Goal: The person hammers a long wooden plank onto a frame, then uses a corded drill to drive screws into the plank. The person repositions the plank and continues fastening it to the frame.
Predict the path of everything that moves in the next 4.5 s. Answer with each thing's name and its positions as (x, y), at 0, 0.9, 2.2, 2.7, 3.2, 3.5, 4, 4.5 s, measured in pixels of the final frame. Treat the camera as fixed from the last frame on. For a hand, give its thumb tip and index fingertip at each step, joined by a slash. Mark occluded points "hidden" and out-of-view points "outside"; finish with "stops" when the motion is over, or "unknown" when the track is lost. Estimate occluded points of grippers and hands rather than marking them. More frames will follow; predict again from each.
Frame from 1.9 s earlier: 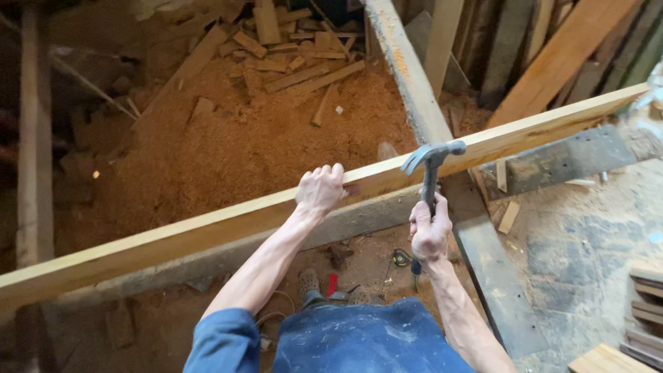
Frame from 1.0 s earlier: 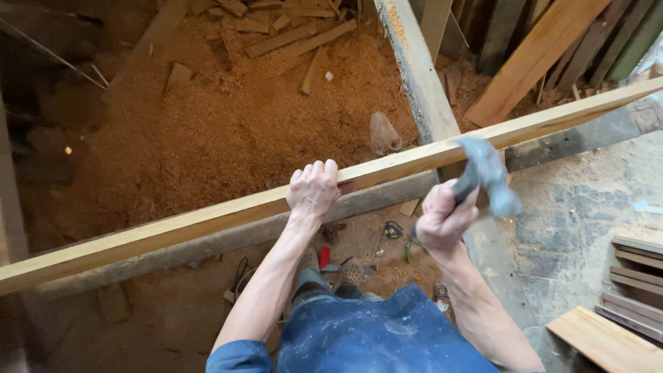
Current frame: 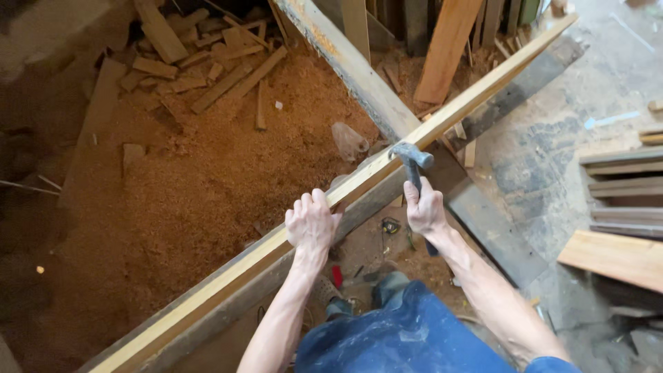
claw hammer: (412, 174) (493, 173) (507, 145) (481, 136) (554, 94) (530, 99) (590, 69) (579, 88)
left hand: (343, 209)/(320, 205) (369, 208)/(370, 199) (392, 180)/(381, 173) (409, 168)/(402, 155) (414, 164)/(401, 157) stops
right hand: (407, 179)/(410, 183) (477, 195)/(467, 195) (495, 156)/(482, 165) (489, 146)/(480, 156) (550, 119)/(531, 137) (536, 114)/(523, 133) (579, 96)/(553, 114) (567, 100)/(550, 117)

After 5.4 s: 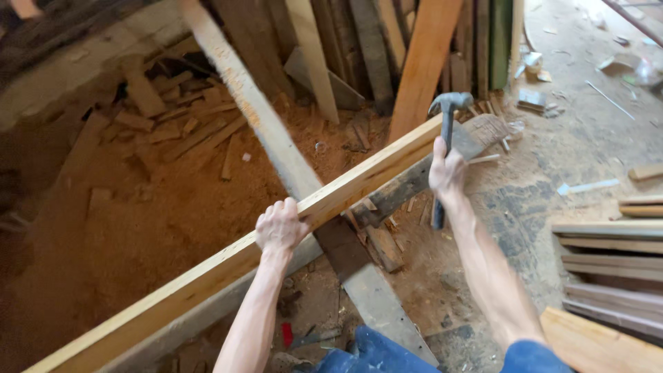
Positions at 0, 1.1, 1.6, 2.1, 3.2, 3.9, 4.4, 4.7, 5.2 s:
claw hammer: (448, 126) (242, 268) (229, 260) (222, 272) (179, 300) (172, 303) (161, 296) (158, 313) (143, 316)
left hand: (307, 217)/(293, 213) (198, 279)/(184, 276) (172, 284)/(165, 282) (159, 286)/(154, 283) (159, 293)/(131, 301) (144, 299)/(128, 297) (130, 313)/(115, 307) (125, 316)/(105, 315) (101, 331)/(86, 331)
right hand: (438, 139)/(436, 157) (239, 282)/(250, 287) (231, 286)/(244, 300) (213, 313)/(231, 318) (183, 320)/(200, 313) (171, 324)/(197, 318) (165, 324)/(183, 336) (156, 331)/(180, 336) (151, 334)/(175, 342)

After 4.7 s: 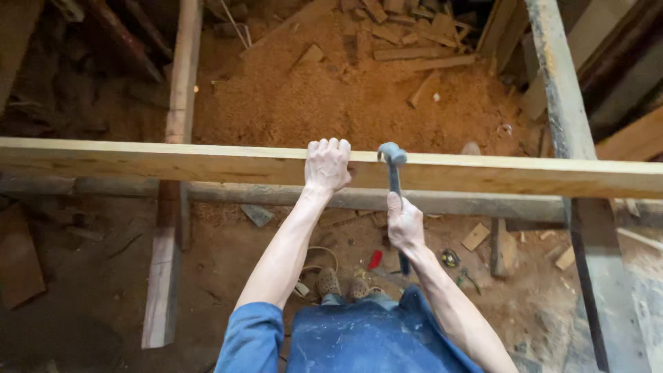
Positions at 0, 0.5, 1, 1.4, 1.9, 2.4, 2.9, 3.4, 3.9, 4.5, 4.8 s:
claw hammer: (394, 178) (380, 173) (396, 155) (398, 151) (389, 155) (389, 157) (411, 172) (334, 182) (297, 181) (293, 159) (248, 179)
left hand: (346, 165)/(342, 154) (322, 165)/(320, 157) (312, 160)/(312, 157) (324, 165)/(310, 153) (321, 166)/(307, 153) (311, 170)/(296, 158) (268, 161)/(269, 157) (261, 160)/(260, 157) (245, 160)/(244, 153) (215, 165)/(214, 156) (199, 160)/(197, 154)
right hand: (392, 191)/(390, 207) (384, 190)/(384, 209) (391, 187)/(385, 205) (396, 182)/(387, 203) (387, 184)/(377, 187) (396, 180)/(382, 191) (389, 197)/(376, 207) (311, 201)/(310, 200) (288, 191)/(298, 210) (288, 198)/(287, 217) (245, 194)/(255, 215)

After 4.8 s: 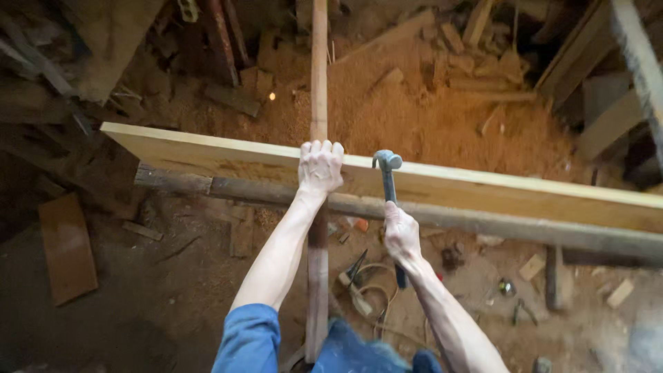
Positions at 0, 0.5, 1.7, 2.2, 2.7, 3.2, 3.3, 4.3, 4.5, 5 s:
claw hammer: (388, 184) (387, 171) (341, 171) (331, 161) (331, 151) (327, 156) (277, 173) (215, 159) (222, 152) (185, 173)
left hand: (334, 161)/(336, 156) (333, 165)/(334, 146) (262, 152)/(263, 146) (259, 153)/(259, 148) (247, 154)/(248, 148) (244, 154)/(243, 150) (242, 155)/(241, 149) (188, 159)/(153, 130) (188, 161)/(156, 134) (187, 161)/(169, 143)
right hand: (388, 198)/(385, 218) (385, 198)/(374, 221) (335, 189)/(327, 209) (327, 189)/(316, 210) (322, 190)/(311, 210) (316, 192)/(304, 207) (275, 196)/(282, 204) (216, 183)/(220, 213) (202, 182)/(213, 204) (185, 187)/(203, 209)

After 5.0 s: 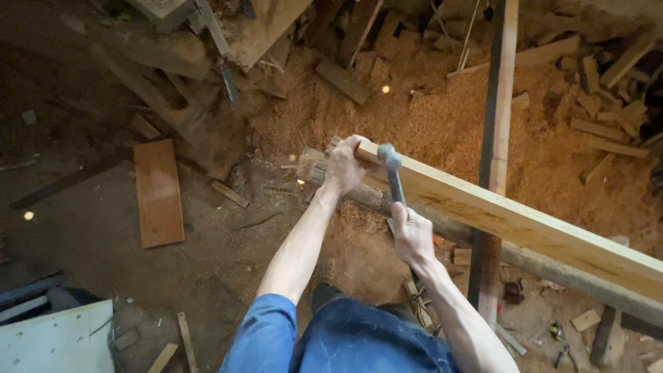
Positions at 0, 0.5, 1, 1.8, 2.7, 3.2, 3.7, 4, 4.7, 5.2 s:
claw hammer: (395, 184) (442, 159) (415, 235) (397, 249) hidden hidden hidden hidden hidden hidden
try square with red handle: (507, 335) (507, 335) (507, 335) (507, 335) (507, 335) (507, 335) (507, 335) (507, 335) (562, 293) (596, 329)
left hand: (379, 164)/(369, 142) (375, 163)/(367, 146) (373, 169)/(358, 142) (368, 199)/(345, 166) outside outside (563, 367)/(553, 358) (531, 330)/(525, 322) (548, 335)/(539, 326) (538, 350)/(528, 352)
right hand: (399, 202)/(401, 224) (429, 194)/(413, 216) (418, 256)/(422, 265) (396, 246)/(397, 251) outside outside (549, 358)/(544, 358) (504, 311)/(506, 301) (534, 283)/(539, 274) (568, 345)/(569, 336)

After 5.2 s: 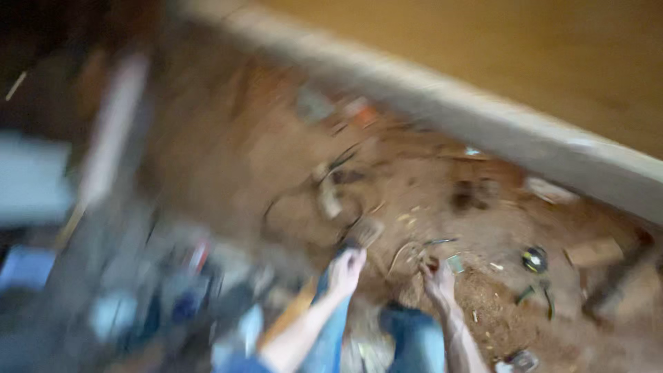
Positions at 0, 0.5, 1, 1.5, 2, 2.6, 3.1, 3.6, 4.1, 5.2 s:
try square with red handle: (432, 224) (343, 237) stops
red and grey circular saw: hidden (175, 300) (175, 300) (175, 300) (175, 300) (167, 273) (157, 219) (144, 200) (137, 202) (137, 202)
dark blue-grey corded drill: hidden (122, 329) (122, 329) (122, 329) (122, 329) (122, 329) (122, 329) (122, 329) (122, 329) (178, 297)
left hand: (364, 255)/(360, 261) (290, 335)/(294, 338) (260, 315)/(278, 308) (225, 272)/(229, 277) (233, 221)/(237, 221) (212, 222)/(216, 223) (199, 226)/(202, 236) (202, 234)/(205, 240) (206, 236)/(209, 240) (225, 295)/(212, 295)
right hand: (419, 260)/(430, 252) (394, 295)/(396, 289) (323, 237)/(342, 234) (210, 227)/(213, 224) (223, 215)/(217, 220) (214, 246)/(213, 252) (192, 198)/(181, 199) (178, 193)/(172, 189) (186, 244)/(172, 245) (206, 235)/(209, 257)

